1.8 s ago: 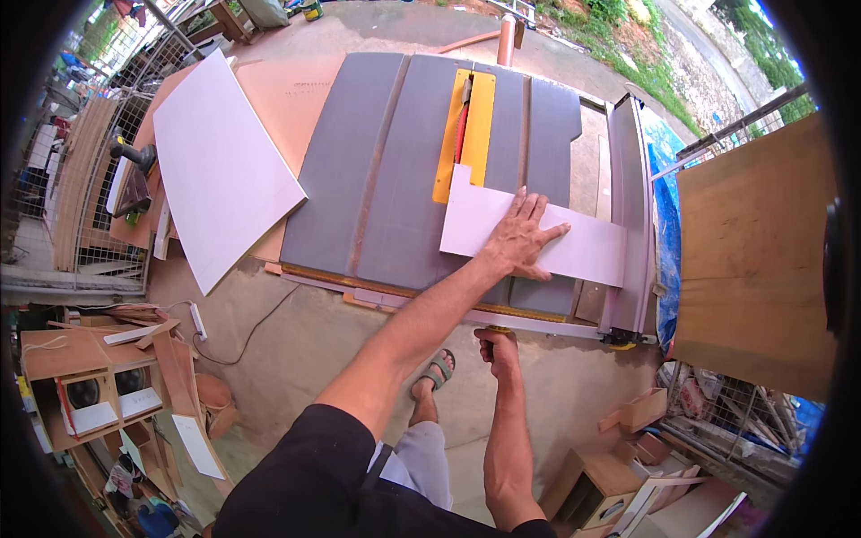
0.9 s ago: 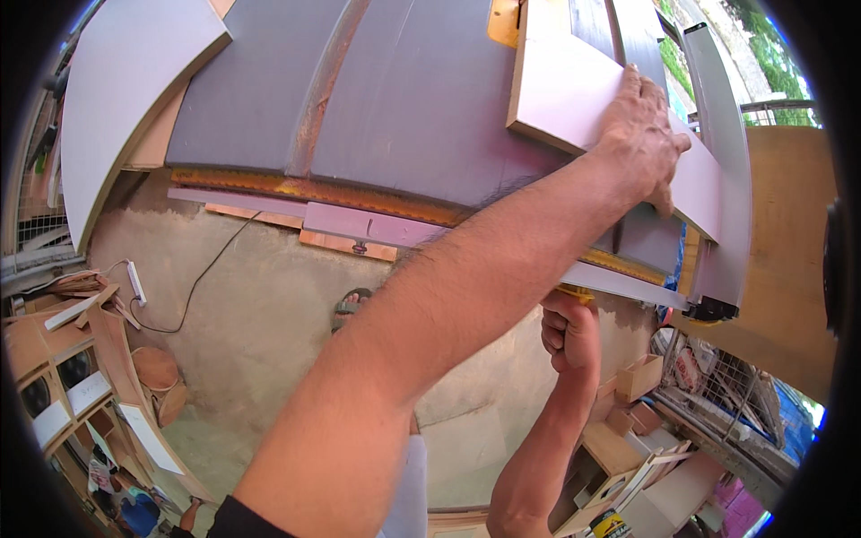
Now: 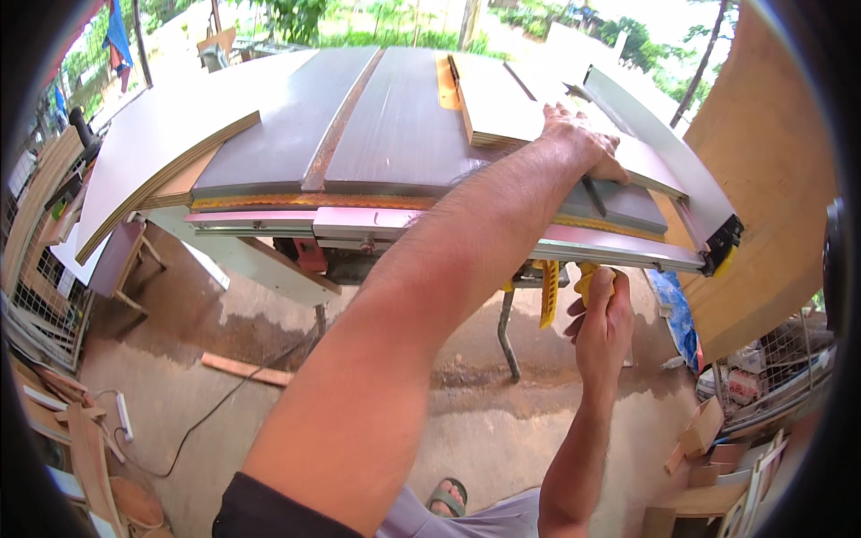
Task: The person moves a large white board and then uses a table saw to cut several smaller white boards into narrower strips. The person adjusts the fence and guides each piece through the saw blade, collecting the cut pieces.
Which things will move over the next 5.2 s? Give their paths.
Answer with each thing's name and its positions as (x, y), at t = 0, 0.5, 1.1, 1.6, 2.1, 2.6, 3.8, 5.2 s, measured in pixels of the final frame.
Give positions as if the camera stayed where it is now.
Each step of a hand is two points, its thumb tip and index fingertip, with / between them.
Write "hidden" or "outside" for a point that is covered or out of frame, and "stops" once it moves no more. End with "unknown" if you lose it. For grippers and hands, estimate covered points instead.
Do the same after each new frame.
left hand: (624, 187)/(609, 139) (632, 179)/(608, 132) (630, 174)/(612, 137) (631, 177)/(610, 133) (632, 174)/(610, 132) (633, 172)/(621, 140) (632, 172)/(621, 142) (623, 179)/(612, 139)
right hand: (601, 266)/(587, 279) (615, 262)/(597, 262) (612, 265)/(613, 264) (613, 264)/(617, 265) (614, 264)/(618, 267) (618, 266)/(618, 264) (615, 265)/(617, 263) (634, 287)/(622, 280)

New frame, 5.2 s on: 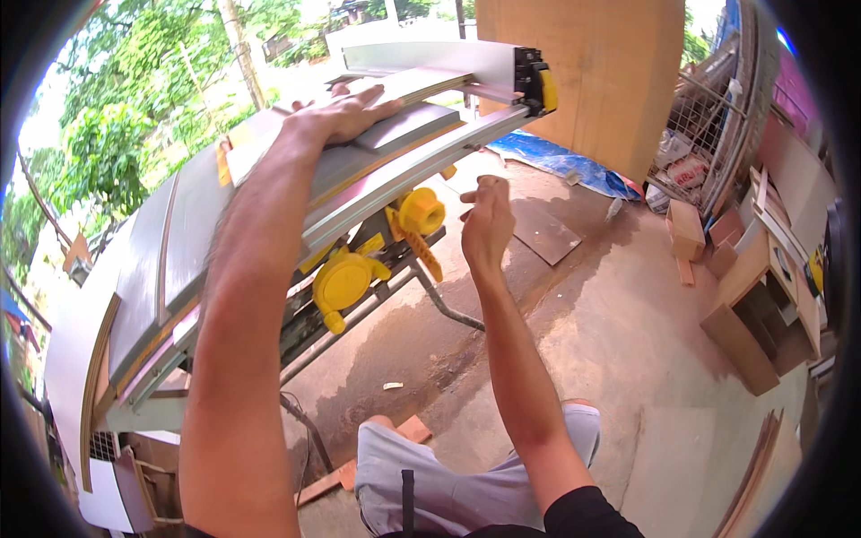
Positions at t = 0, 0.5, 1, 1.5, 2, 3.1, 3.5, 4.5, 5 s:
small white notched board: (343, 110) (346, 101) (341, 119) (352, 137) (367, 155) (398, 170) (386, 158) (383, 156) (375, 151)
left hand: (401, 108)/(378, 87) (387, 101)/(364, 84) (399, 112)/(370, 92) (410, 138)/(384, 112) (277, 414)/(280, 417) (323, 388)/(328, 401) (429, 221)/(346, 151) (425, 179)/(372, 132) (421, 161)/(367, 124)
right hand: (486, 178)/(476, 183) (438, 161)/(430, 164) (450, 218)/(447, 215) (344, 132)/(335, 121) (414, 192)/(354, 150) (441, 199)/(385, 161) (421, 200)/(355, 165) (452, 171)/(394, 126) (443, 165)/(389, 121)

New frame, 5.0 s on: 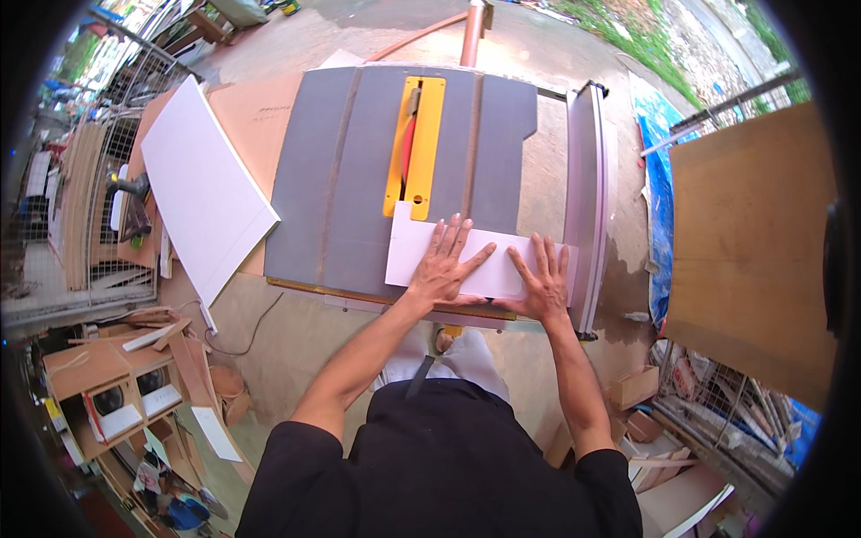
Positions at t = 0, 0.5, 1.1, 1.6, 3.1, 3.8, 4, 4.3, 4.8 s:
small white notched board: (482, 262) (481, 247) (482, 238) hidden (479, 230) stops
left hand: (484, 300)/(495, 245) (488, 286)/(499, 229) (489, 280)/(501, 220) unknown

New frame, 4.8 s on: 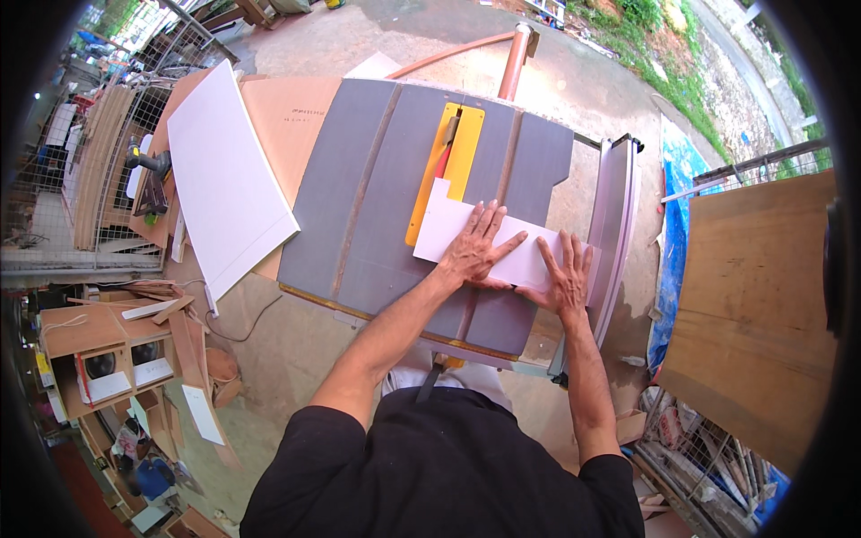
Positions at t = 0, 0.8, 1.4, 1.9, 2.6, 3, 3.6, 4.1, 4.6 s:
small white notched board: (506, 246) (507, 250) (509, 251) (509, 247) (510, 244) (511, 241) (522, 211) (545, 177) (602, 426)
right hand: (518, 293)/(540, 240) (520, 296)/(543, 243) (522, 295)/(546, 244) (521, 295)/(547, 243) (521, 291)/(549, 239) (522, 287)/(550, 236) (534, 257)/(560, 208) (552, 224)/(585, 191) (545, 483)/(602, 446)

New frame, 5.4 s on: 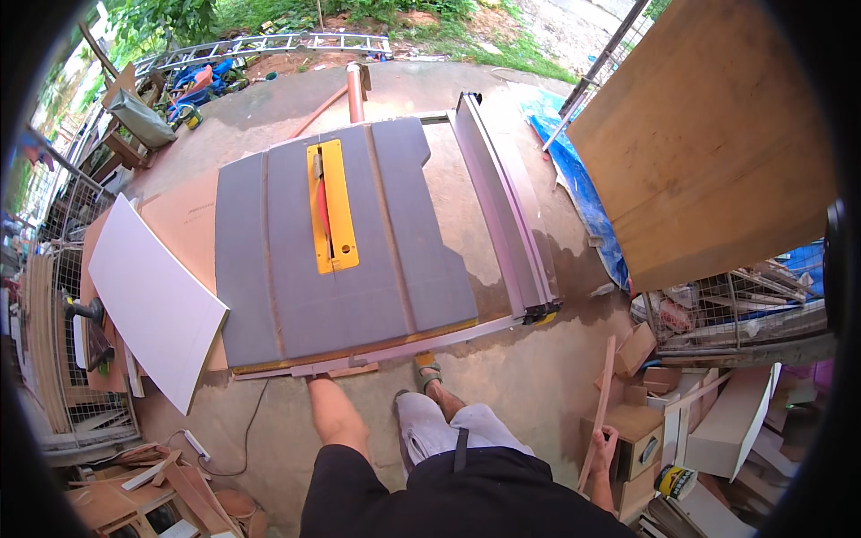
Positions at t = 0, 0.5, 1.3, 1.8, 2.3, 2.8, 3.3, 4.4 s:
small white notched board: (599, 410) (550, 412) (512, 387) (510, 386) (510, 389) (508, 394) (512, 395) (537, 412)
left hand: (280, 338)/(292, 328) (298, 346)/(310, 345) (353, 410)/(351, 417) (361, 416)/(360, 422) (353, 404)/(351, 407) (356, 408)/(356, 414) (336, 303)/(333, 310) (312, 373)/(302, 377)
right hand: (595, 432)/(603, 426) (551, 435)/(568, 432) (515, 404)/(539, 406) (514, 400)/(527, 412) (514, 403)/(522, 418) (514, 408)/(524, 424) (516, 410)/(524, 425) (537, 412)/(531, 424)

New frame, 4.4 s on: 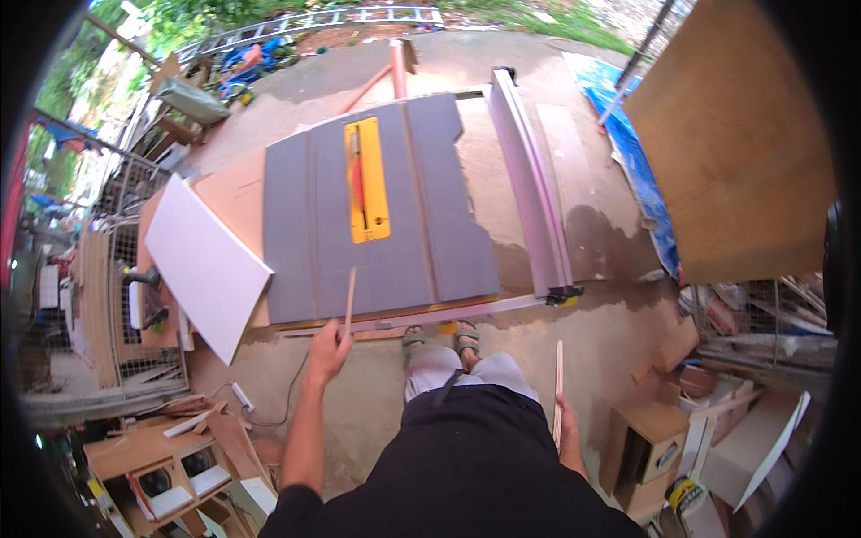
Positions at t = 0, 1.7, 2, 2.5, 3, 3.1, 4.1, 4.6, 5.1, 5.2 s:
small white notched board: (558, 394) (438, 298) (437, 280) (452, 241) (447, 236) (452, 238) (454, 239) (458, 238) (443, 243) (444, 242)
left hand: (346, 337)/(337, 340) (399, 310)/(368, 264) (366, 311)/(352, 293) (394, 285)/(370, 262) (400, 275)/(372, 259) (401, 278)/(374, 264) (398, 283)/(364, 252) (436, 288)/(445, 219) (449, 285)/(455, 220) (450, 284)/(456, 220)
right hand: (557, 394)/(552, 404) (495, 369)/(512, 314) (465, 318)/(472, 267) (481, 271)/(477, 223) (483, 269)/(473, 222) (483, 270)/(476, 230) (497, 322)/(506, 315) (476, 278)/(482, 272) (507, 294)/(513, 288) (510, 310)/(514, 306)

